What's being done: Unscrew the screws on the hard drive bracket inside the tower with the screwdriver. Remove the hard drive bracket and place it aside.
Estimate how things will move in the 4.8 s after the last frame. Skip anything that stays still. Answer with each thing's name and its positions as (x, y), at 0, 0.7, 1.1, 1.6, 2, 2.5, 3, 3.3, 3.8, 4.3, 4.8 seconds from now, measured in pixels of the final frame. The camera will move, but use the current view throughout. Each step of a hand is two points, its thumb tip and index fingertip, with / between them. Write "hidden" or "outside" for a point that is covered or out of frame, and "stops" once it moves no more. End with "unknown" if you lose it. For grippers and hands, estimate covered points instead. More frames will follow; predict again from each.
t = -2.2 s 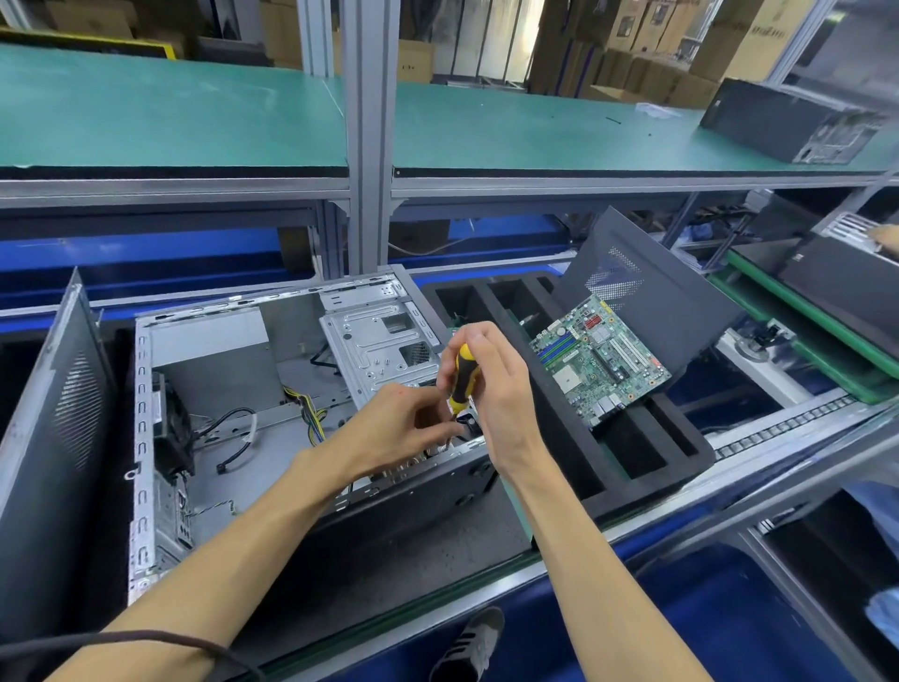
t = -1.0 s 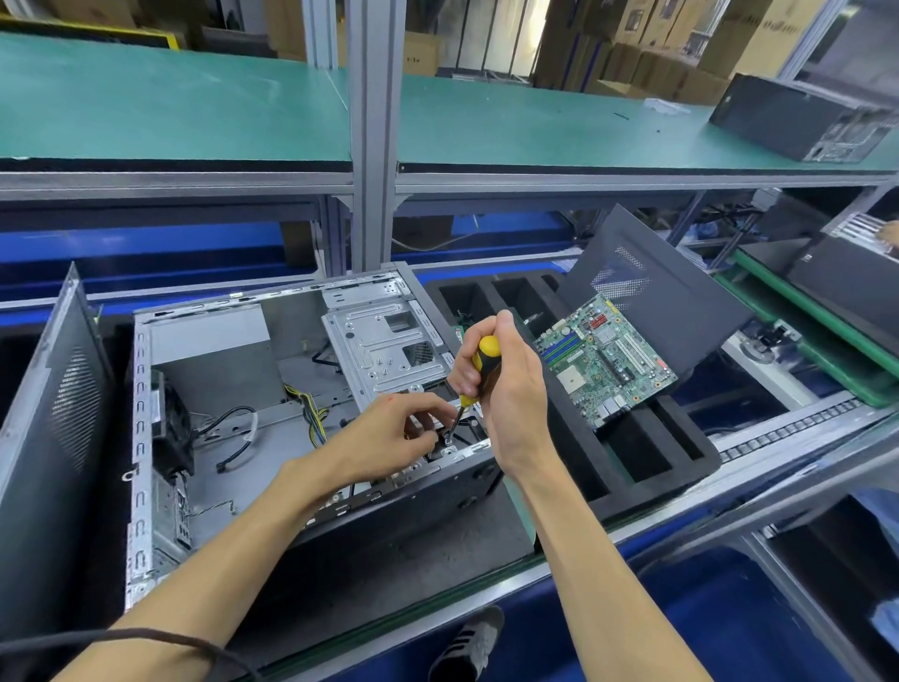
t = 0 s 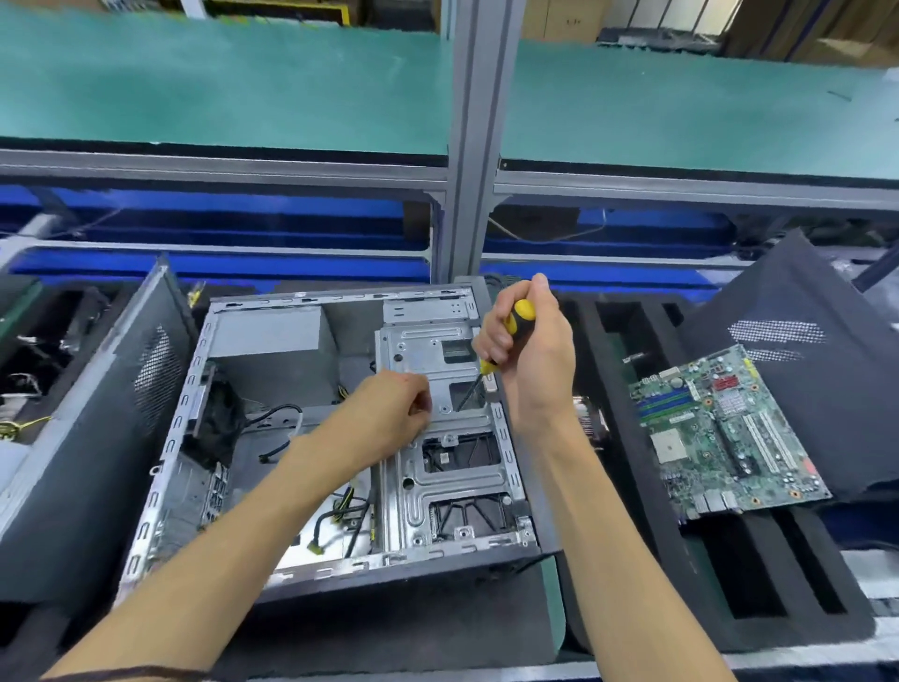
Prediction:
yellow and black screwdriver: (494, 357) (492, 348) (492, 348) (494, 343) (520, 354) (777, 433) (746, 563) (743, 535) (675, 368) (450, 406) (440, 426)
hard drive with green circuit board: (457, 485) (457, 485) (457, 485) (457, 485) (457, 485) (457, 485) (457, 485) (457, 485) (457, 485) (443, 484) (390, 494)
left hand: (424, 410)/(424, 408) (415, 378)/(421, 385) (422, 385)/(417, 384) (400, 355)/(402, 364) (437, 381)/(422, 400) (663, 448)/(669, 463) (635, 558)/(641, 569) (633, 537)/(622, 557) (662, 435)/(677, 443) (369, 448)/(369, 465) (371, 461)/(368, 456)
right hand: (529, 279)/(497, 318) (519, 272)/(496, 309) (521, 269)/(496, 307) (525, 267)/(499, 305) (557, 275)/(531, 312) (869, 374)/(838, 403) (794, 511)/(762, 536) (792, 484)/(763, 505) (717, 348)/(725, 338) (446, 340)/(436, 335) (427, 369)/(416, 363)

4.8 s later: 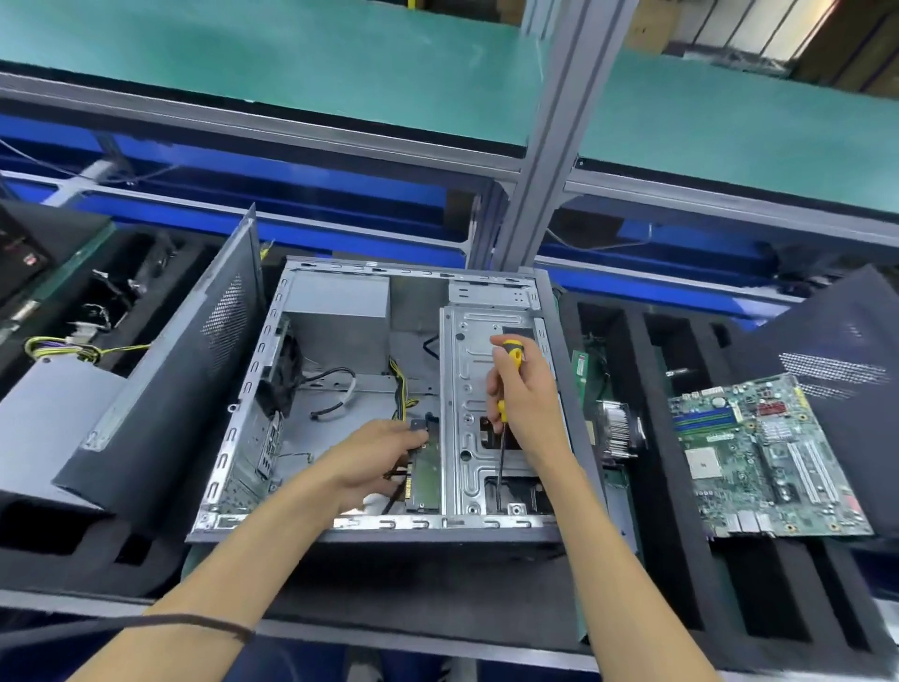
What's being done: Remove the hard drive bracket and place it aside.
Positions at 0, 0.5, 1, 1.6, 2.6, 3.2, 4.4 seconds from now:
yellow and black screwdriver: (503, 406) (514, 367) (685, 424) outside (861, 581) (852, 577) (835, 503)
hard drive with green circuit board: (435, 467) (347, 388) (576, 390) (741, 561) (724, 579) (731, 585) (732, 577)
left hand: (429, 431)/(422, 427) (297, 331)/(308, 352) (560, 348)/(540, 344) (747, 544)/(719, 533) (758, 579)/(704, 535) (738, 568)/(705, 541) (767, 500)/(783, 490)
right hand: (498, 350)/(488, 343) (504, 343)/(491, 337) (648, 388)/(654, 381) (898, 581)/(887, 581) (840, 541)/(832, 544) (837, 541)/(820, 562) (864, 430)/(826, 437)

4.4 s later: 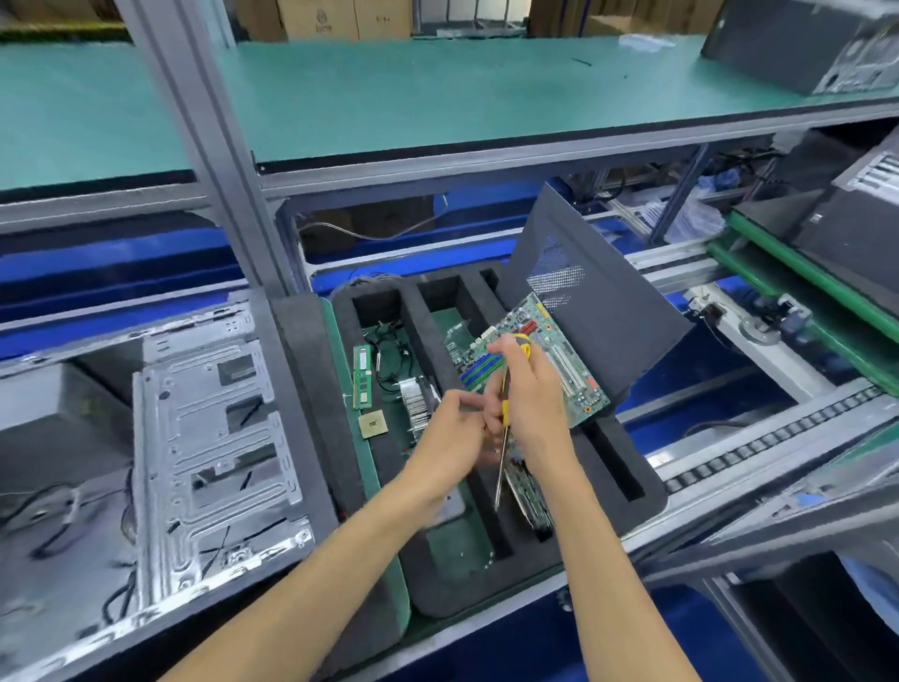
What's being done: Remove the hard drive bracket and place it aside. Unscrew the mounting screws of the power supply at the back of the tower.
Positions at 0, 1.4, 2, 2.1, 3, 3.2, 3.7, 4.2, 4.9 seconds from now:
yellow and black screwdriver: (507, 409) (175, 405) (219, 453) (215, 456) (240, 414) (243, 407) (226, 418) (142, 525) (199, 474)
open computer tower case: (126, 485) (166, 488) (185, 483) (184, 481) (200, 475) (204, 469) (180, 477) (193, 477) (181, 466)
left hand: (478, 427)/(490, 411) outside outside outside outside outside outside outside outside
right hand: (503, 338)/(487, 354) (170, 406)/(167, 365) (253, 486)/(253, 458) (243, 480)/(256, 455) (247, 436)/(274, 399) (240, 434)/(271, 400) (213, 425)/(254, 412) (139, 524)/(166, 507) (185, 473)/(214, 461)

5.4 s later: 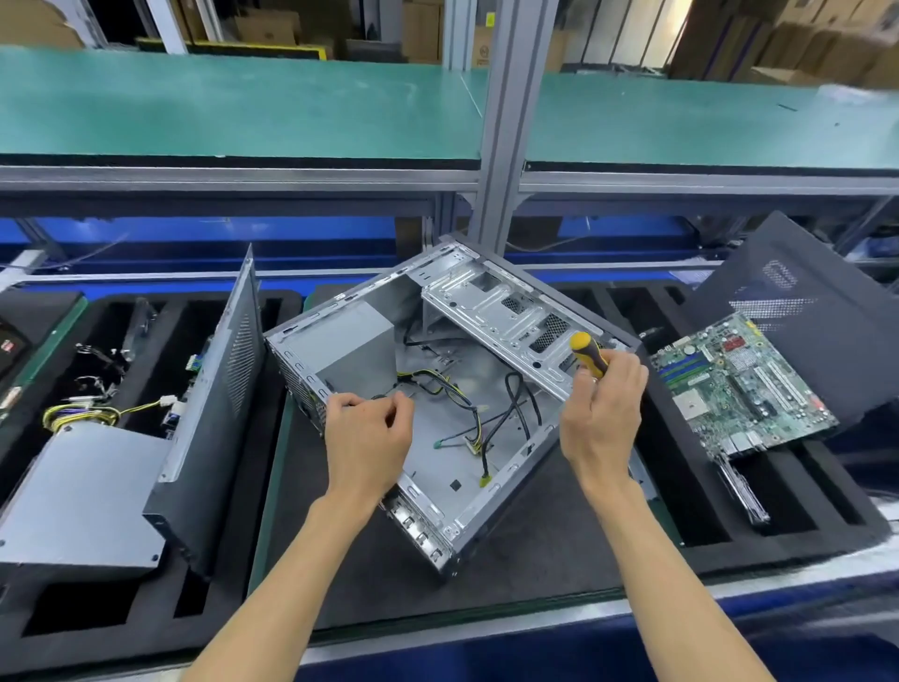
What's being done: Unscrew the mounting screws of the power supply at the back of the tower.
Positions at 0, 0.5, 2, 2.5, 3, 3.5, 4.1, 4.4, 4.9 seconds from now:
yellow and black screwdriver: (593, 359) (612, 487) (616, 505) stops
open computer tower case: (442, 391) (443, 387) (437, 388) (439, 379) (454, 376) (459, 374) (447, 365) (446, 361) (434, 362)
left hand: (399, 396)/(395, 452) (525, 417)/(514, 445) (388, 382)/(373, 421) (412, 395)/(407, 435) (329, 349)/(301, 324) (327, 348)/(301, 324) (337, 366)/(298, 342) (344, 385)/(305, 354) (352, 393)/(326, 369)
right hand: (587, 368)/(586, 367) (609, 496)/(605, 504) (518, 435)/(583, 402) (540, 414)/(583, 368) (531, 435)/(570, 383) (539, 433)/(569, 380) (553, 404)/(567, 348) (557, 388)/(560, 334) (546, 370)/(555, 330)

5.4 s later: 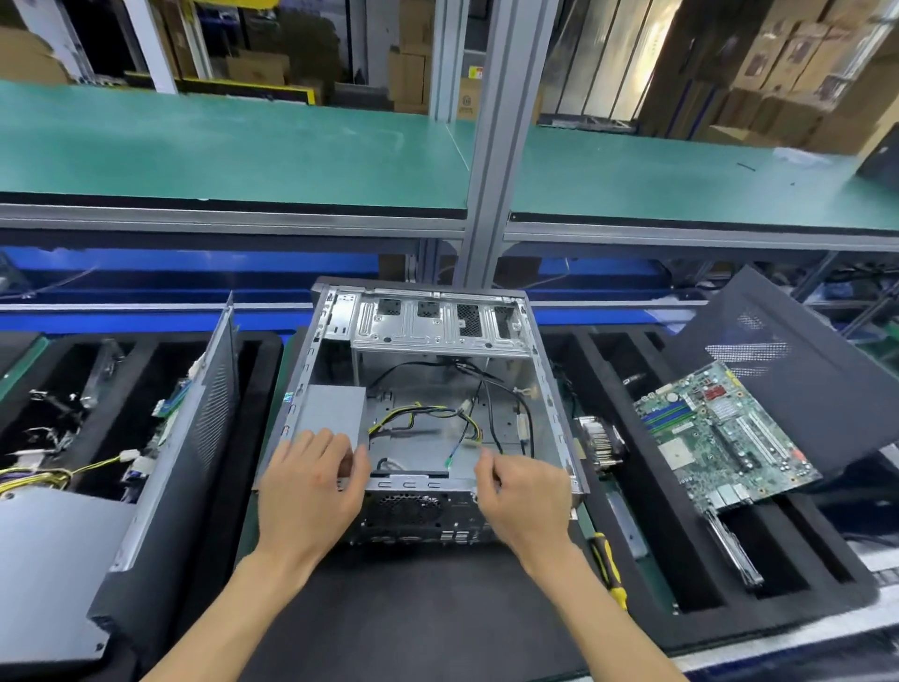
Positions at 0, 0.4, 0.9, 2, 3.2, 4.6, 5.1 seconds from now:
yellow and black screwdriver: (612, 582) (612, 582) (612, 582) (618, 571) (526, 594) (269, 592) (253, 620)
left hand: (350, 437)/(340, 468) (356, 440)/(352, 468) (349, 442)/(344, 466) (544, 597)/(551, 601) (528, 598)/(517, 592) (289, 580)/(295, 578) (273, 606)/(278, 599)
right hand: (489, 447)/(507, 497) (501, 425)/(514, 470) (499, 436)/(513, 481) (611, 580)/(625, 572) (529, 561)/(534, 569) (310, 468)/(299, 457) (292, 494)/(280, 455)

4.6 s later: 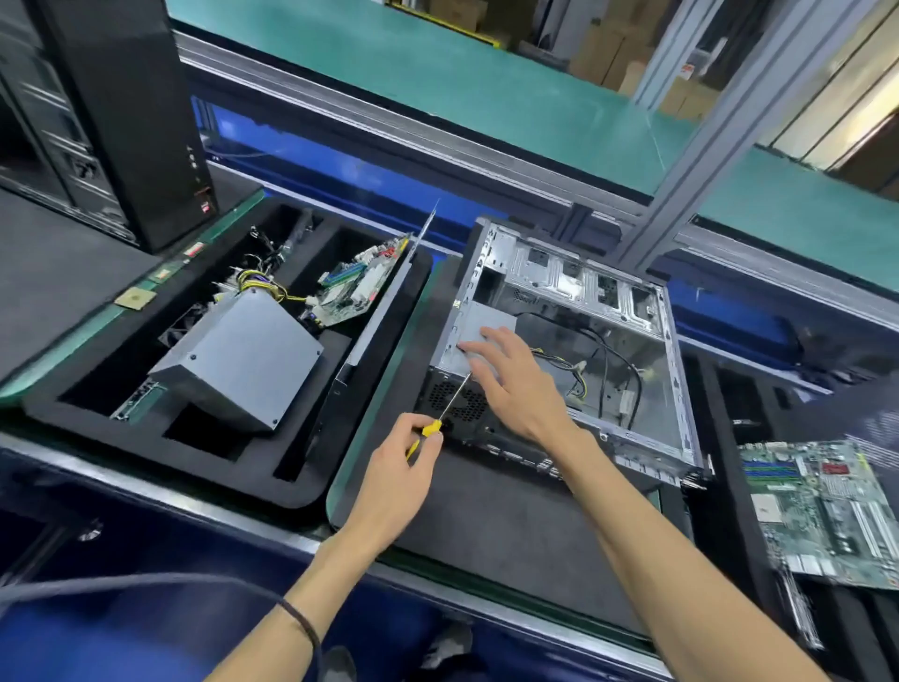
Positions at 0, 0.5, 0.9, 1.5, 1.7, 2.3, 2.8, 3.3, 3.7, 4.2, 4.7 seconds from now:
yellow and black screwdriver: (430, 429) (416, 442) (411, 445) (414, 445) (414, 441) (417, 443) (425, 446) (419, 429) (434, 424) (430, 423) (431, 412)
left hand: (438, 431)/(440, 432) (422, 443)/(427, 439) (420, 444)/(424, 442) (423, 445)/(419, 443) (420, 442)/(417, 436) (425, 446)/(413, 451) (417, 436)/(447, 457) (426, 426)/(407, 434) (426, 429)/(441, 445) (433, 424)/(414, 440) (423, 414)/(408, 450)
right hand: (475, 358)/(461, 347) (458, 370)/(452, 338) (459, 370)/(452, 339) (458, 370)/(452, 339) (458, 370)/(452, 339) (459, 369)/(452, 338) (460, 369)/(453, 337) (461, 371)/(454, 337) (461, 374)/(454, 336) (459, 377)/(455, 336) (455, 380)/(453, 338)

